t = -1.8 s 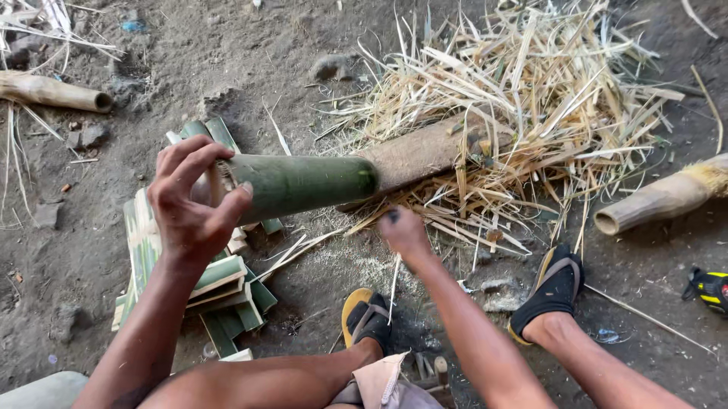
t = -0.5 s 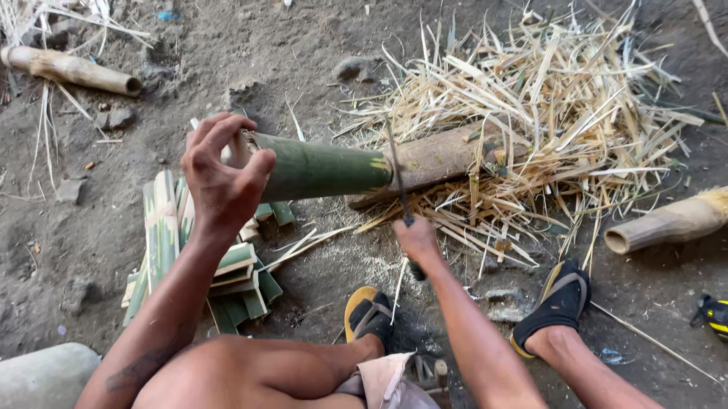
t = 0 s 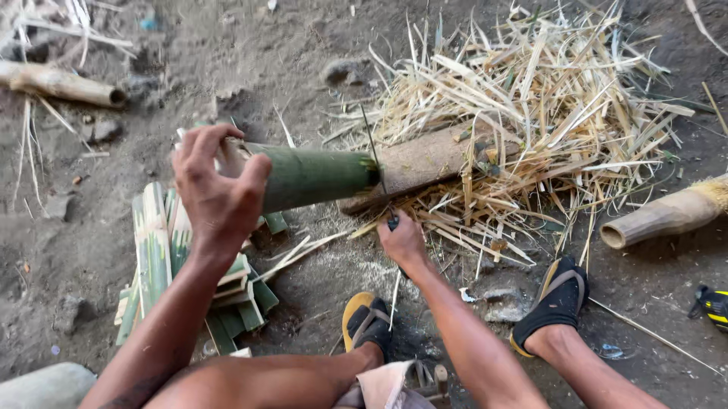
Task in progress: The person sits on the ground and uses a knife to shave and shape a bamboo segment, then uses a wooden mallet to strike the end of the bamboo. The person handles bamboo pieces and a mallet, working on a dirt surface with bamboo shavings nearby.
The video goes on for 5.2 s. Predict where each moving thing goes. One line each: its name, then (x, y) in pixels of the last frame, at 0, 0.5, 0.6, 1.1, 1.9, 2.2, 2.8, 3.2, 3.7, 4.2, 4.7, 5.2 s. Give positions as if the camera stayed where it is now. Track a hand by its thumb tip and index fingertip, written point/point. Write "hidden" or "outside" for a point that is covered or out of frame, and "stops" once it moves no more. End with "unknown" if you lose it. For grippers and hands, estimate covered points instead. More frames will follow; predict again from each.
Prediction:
green bamboo segment: (298, 176) (299, 171) (303, 171) (297, 165) (297, 169) (290, 170) (290, 168) (292, 168) (312, 153) (321, 154) (316, 183) (314, 196)
black-handled machete: (377, 165) (378, 166) (359, 189) (317, 172) (361, 184) (390, 184) (357, 183) (384, 176) (385, 183) (401, 210) (359, 191) (332, 196)
left hand: (256, 166)/(238, 142) (249, 153)/(234, 134) (258, 152)/(240, 133) (242, 139)/(215, 123) (243, 143)/(222, 130) (223, 141)/(205, 132) (227, 136)/(202, 131) (227, 135)/(200, 131) (280, 107)/(250, 89) (311, 114)/(282, 71) (283, 184)/(258, 130) (271, 216)/(254, 162)
right hand: (378, 223)/(383, 228) (382, 229)/(386, 237) (371, 241)/(377, 242) (353, 243)/(362, 244) (374, 231)/(378, 240) (393, 219)/(397, 226) (368, 237)/(372, 240) (386, 233)/(394, 240) (391, 241)/(398, 248) (390, 254)/(394, 263) (370, 246)/(377, 246) (359, 258)/(367, 256)

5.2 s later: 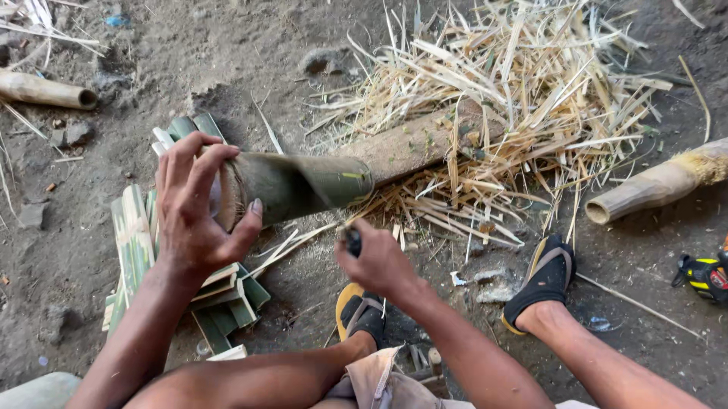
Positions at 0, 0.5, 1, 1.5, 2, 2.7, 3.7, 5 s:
green bamboo segment: (293, 186) (295, 187) (286, 170) (340, 143) (357, 147) (448, 122) (339, 145) (336, 166)
black-handled machete: (316, 187) (297, 171) (400, 193) (430, 213) (504, 196) (602, 86) (421, 171) (353, 148)
pile of bamboo shavings: (506, 85) (506, 85) (506, 85) (506, 85) (523, 99) (548, 59) (541, 62) (541, 62)
left hand: (251, 209)/(228, 154) (255, 211)/(232, 155) (247, 166)/(215, 126) (312, 136)/(282, 83) (329, 142)/(308, 92) (406, 126)/(386, 76) (306, 152)/(253, 61) (301, 177)/(283, 127)
right hand: (347, 248)/(355, 246) (347, 246)/(354, 243) (411, 249)/(418, 254) (471, 262)/(483, 267) (541, 232)/(555, 227) (652, 129)/(652, 124) (422, 235)/(438, 235) (384, 226)/(389, 230)

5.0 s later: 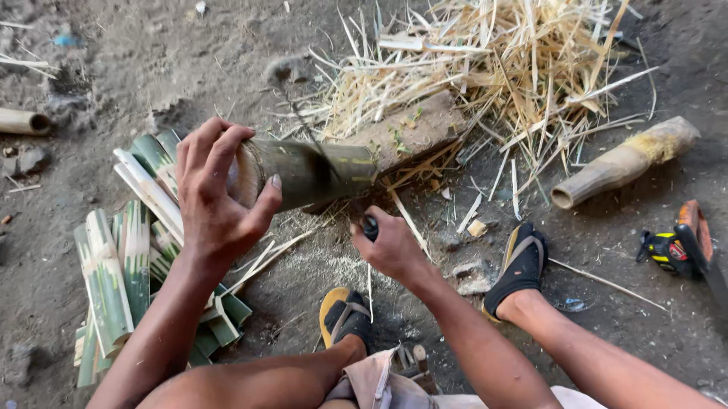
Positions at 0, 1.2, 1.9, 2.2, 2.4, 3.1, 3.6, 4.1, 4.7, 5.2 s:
green bamboo segment: (301, 174) (297, 172) (296, 172) (295, 171) (299, 159) (299, 150) (293, 154) (289, 155) (286, 153) (296, 148)
black-handled machete: (322, 153) (364, 143) (316, 166) (379, 168) (384, 169) (321, 154) (289, 146) (317, 167) (371, 156) (379, 187)
left hand: (267, 188)/(244, 139) (254, 179)/(225, 140) (250, 176)/(221, 140) (244, 167)/(205, 134) (268, 165)/(190, 109) (271, 154)/(213, 101) (270, 161)/(207, 115) (258, 155)/(194, 115) (256, 150)/(191, 114) (267, 140)/(198, 106)
right hand: (359, 229)/(366, 232) (381, 207)/(384, 213) (359, 230)/(367, 230) (386, 213)/(392, 220) (376, 217)/(381, 227) (351, 221)/(357, 225) (339, 223)/(349, 225) (345, 217)/(350, 223) (371, 215)/(375, 223) (378, 226)/(380, 231)

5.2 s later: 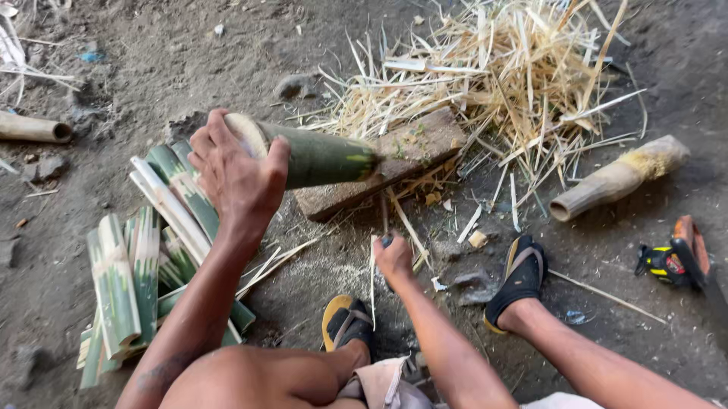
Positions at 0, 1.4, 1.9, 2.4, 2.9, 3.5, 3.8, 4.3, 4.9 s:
green bamboo segment: (307, 156) (283, 150) (293, 149) (313, 161) (313, 194) (311, 194) (309, 195) (314, 199) (317, 195)
black-handled machete: (383, 199) (371, 172) (377, 192) (383, 198) (357, 195) (362, 159) (374, 182) (362, 162) (374, 158)
left hand: (281, 148)/(218, 115) (237, 128)/(175, 123) (246, 123)/(181, 114) (286, 184)/(257, 100) (290, 236)/(282, 186) (290, 248)/(286, 200) (289, 252)/(286, 203) (305, 262)/(306, 215) (309, 269)/(313, 218)
right hand: (381, 237)/(384, 242) (374, 230)/(386, 232) (377, 224)/(387, 221) (381, 247)/(388, 250) (376, 222)/(381, 219) (391, 216)/(396, 216) (391, 224)/(393, 220) (393, 217)/(398, 214) (389, 202)/(402, 199)

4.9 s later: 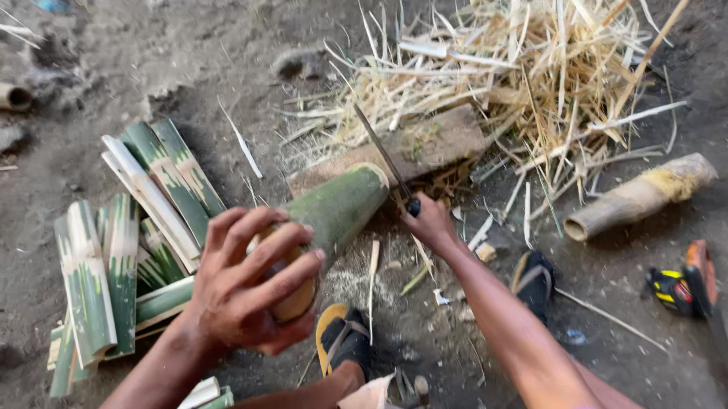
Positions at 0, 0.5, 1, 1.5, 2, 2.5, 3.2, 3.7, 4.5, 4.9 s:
green bamboo segment: (324, 222) (315, 214) (309, 213) (320, 213) (310, 200) (303, 206) (324, 215) (283, 117) (272, 176) (304, 179)
black-handled machete: (381, 153) (380, 154) (366, 144) (376, 143) (381, 148) (379, 145) (381, 200) (380, 181) (370, 138) (360, 141)
left hand: (310, 305)/(319, 255) (296, 285)/(292, 225) (288, 266)/(275, 213) (307, 264)/(297, 213) (294, 245)/(271, 191) (281, 242)/(248, 198) (342, 246)/(288, 212) (318, 162)/(258, 111) (267, 183)/(180, 105) (298, 173)/(266, 137)
right hand: (394, 204)/(408, 201) (402, 213)/(406, 213) (384, 207)/(392, 206) (396, 208)/(402, 210) (390, 211)/(394, 214) (402, 213)/(408, 212) (379, 246)/(384, 248) (376, 246)/(381, 250) (381, 229)/(390, 221) (374, 214)/(387, 203)

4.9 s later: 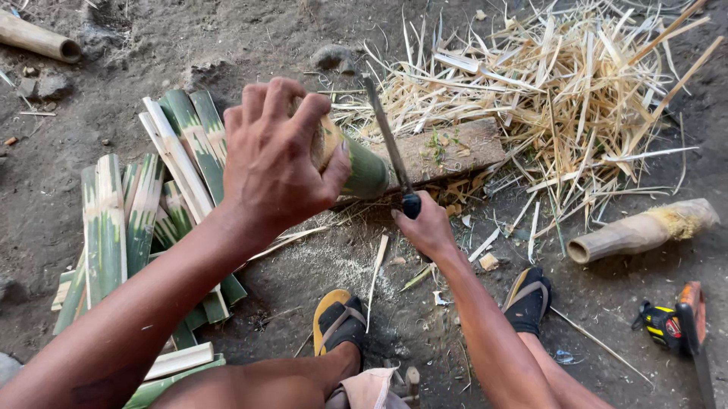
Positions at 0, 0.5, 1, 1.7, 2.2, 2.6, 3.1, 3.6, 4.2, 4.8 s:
green bamboo segment: (344, 159) (351, 155) (354, 154) (342, 152) (338, 150) (340, 148) (333, 153) (334, 153) (329, 150) (336, 144)
black-handled machete: (388, 139) (386, 140) (388, 138) (387, 153) (392, 140) (504, 90) (426, 91) (399, 113) (412, 101) (453, 100)
left hand: (339, 153)/(317, 115) (362, 155)/(340, 122) (358, 151)/(341, 112) (329, 141)/(313, 106) (334, 138)/(312, 107) (330, 138)/(305, 104) (320, 146)/(297, 112) (322, 152)/(301, 117) (313, 138)/(285, 112) (327, 128)/(297, 98)
right hand: (391, 210)/(404, 202) (396, 209)/(404, 204) (397, 207)/(403, 202) (392, 217)/(404, 206) (391, 215)/(398, 210) (419, 200)/(426, 199) (408, 194)/(416, 197) (408, 206)/(415, 204) (405, 208)/(414, 211) (406, 196)/(415, 196)

